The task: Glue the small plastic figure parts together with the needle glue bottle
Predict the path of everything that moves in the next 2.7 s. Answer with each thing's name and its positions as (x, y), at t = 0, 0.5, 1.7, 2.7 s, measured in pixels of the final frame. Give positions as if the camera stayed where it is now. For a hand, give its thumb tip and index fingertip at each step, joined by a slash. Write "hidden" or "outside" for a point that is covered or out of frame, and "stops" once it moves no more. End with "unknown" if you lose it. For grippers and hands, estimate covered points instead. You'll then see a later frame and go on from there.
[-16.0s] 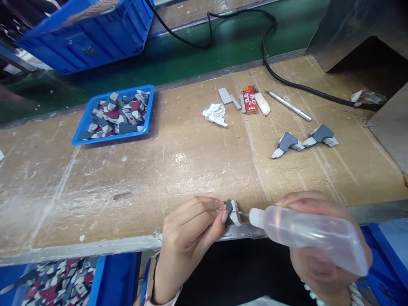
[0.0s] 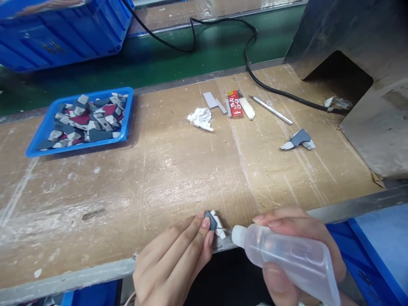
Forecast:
translucent needle glue bottle: hidden hidden (270, 180) (241, 216)
gray and white plastic figure part: (214, 223) (209, 221) (213, 232) outside
left hand: (205, 235)/(210, 241) (202, 227)/(208, 236) (204, 247)/(210, 227) unknown
right hand: (264, 260)/(274, 236) (249, 257)/(258, 225) (263, 190)/(277, 155) unknown

